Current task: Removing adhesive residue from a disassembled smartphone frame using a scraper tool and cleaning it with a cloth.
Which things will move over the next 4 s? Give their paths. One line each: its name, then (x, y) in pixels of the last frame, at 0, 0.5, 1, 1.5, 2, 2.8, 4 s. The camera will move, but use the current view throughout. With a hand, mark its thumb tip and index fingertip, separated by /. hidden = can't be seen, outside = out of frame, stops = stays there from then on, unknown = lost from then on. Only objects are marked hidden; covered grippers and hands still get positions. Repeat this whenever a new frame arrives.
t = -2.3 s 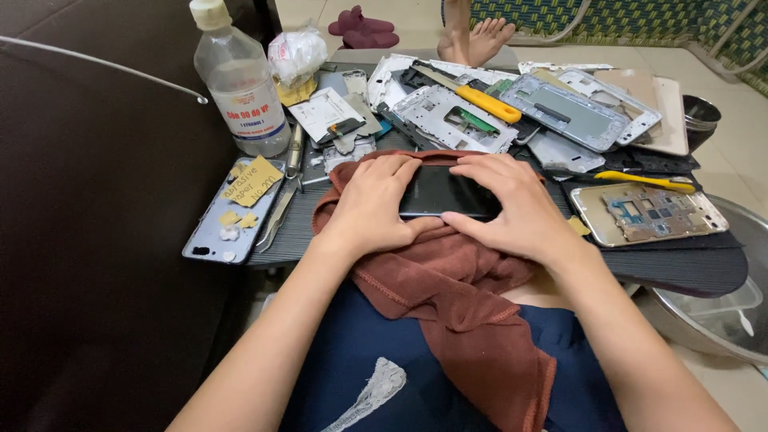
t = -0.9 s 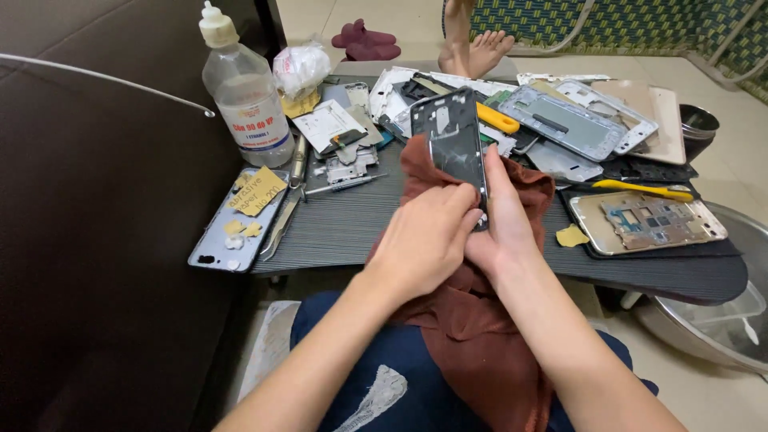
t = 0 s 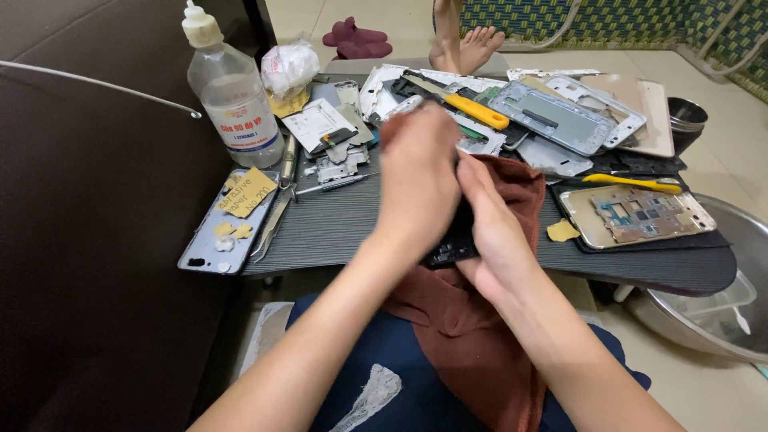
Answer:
black smartphone frame: (457, 206) (448, 207) (459, 152) (454, 175) (453, 189) (424, 209) (426, 212)
reddish-brown cloth: (468, 306) (459, 306) (461, 302) (452, 295) (444, 294) (443, 287) (443, 287)
small yellow abrasive paper piece: (562, 230) (562, 230) (562, 230) (562, 230) (562, 230) (562, 230) (469, 213)
left hand: (457, 122)/(460, 128) (443, 111)/(443, 120) (475, 213)/(480, 216) (424, 194)/(418, 197) (367, 145)/(369, 154) (383, 180)/(376, 158) (456, 249)/(427, 180)
right hand: (472, 166)/(456, 148) (465, 166)/(451, 155) (504, 143)/(478, 158) (484, 158)/(465, 147) (481, 166)/(450, 166) (553, 203)/(539, 192) (468, 210)/(480, 197)

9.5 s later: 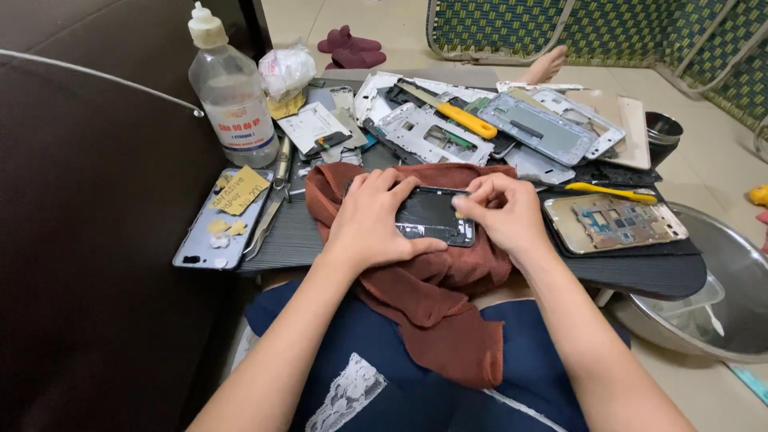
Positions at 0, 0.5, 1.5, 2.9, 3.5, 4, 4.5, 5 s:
small yellow abrasive paper piece: (460, 214) (460, 215) (460, 216) (455, 216) (457, 217) (458, 210) (455, 219) (445, 204)
right hand: (454, 205)/(467, 205) (456, 205)/(465, 205) (458, 209)/(466, 205) (452, 214)/(461, 203) (452, 212)/(463, 202) (453, 213)/(465, 208) (452, 225)/(463, 212) (447, 204)/(457, 197)

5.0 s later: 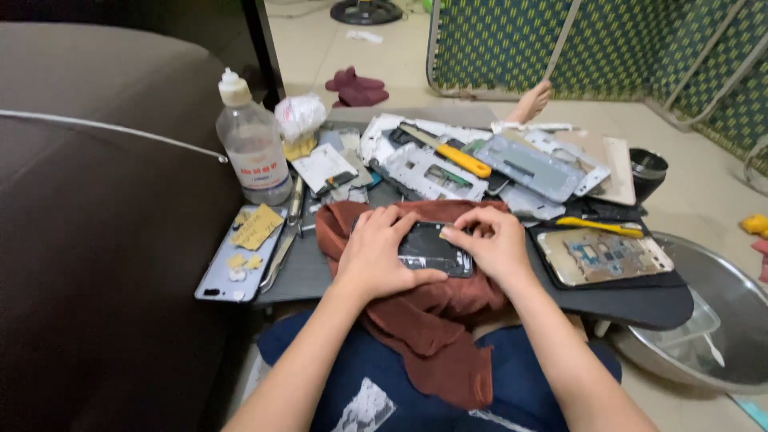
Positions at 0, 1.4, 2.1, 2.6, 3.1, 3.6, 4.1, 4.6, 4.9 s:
small yellow abrasive paper piece: (444, 235) (452, 244) (460, 249) (458, 246) (456, 248) (458, 233) (456, 247) (456, 247) (456, 254)
right hand: (445, 236)/(455, 229) (454, 246)/(461, 236) (458, 250)/(464, 237) (454, 245)/(462, 234) (450, 245)/(461, 237) (453, 232)/(464, 225) (451, 246)/(461, 234) (450, 246)/(459, 235) (452, 252)/(461, 240)

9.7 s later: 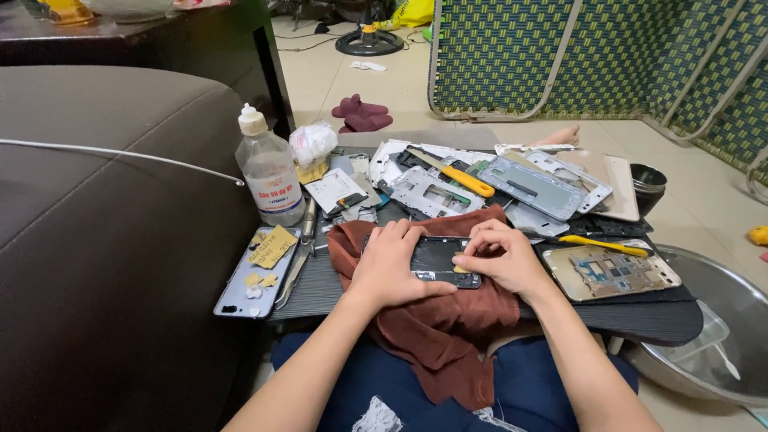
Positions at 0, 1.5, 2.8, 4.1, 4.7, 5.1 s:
small yellow abrasive paper piece: (460, 268) (465, 264) (473, 254) (478, 246) (464, 260) (464, 259)
right hand: (459, 264)/(467, 258) (463, 260)/(469, 250) (470, 247)/(474, 240) (477, 237)/(479, 233) (464, 255)/(466, 245) (465, 260)/(468, 250)

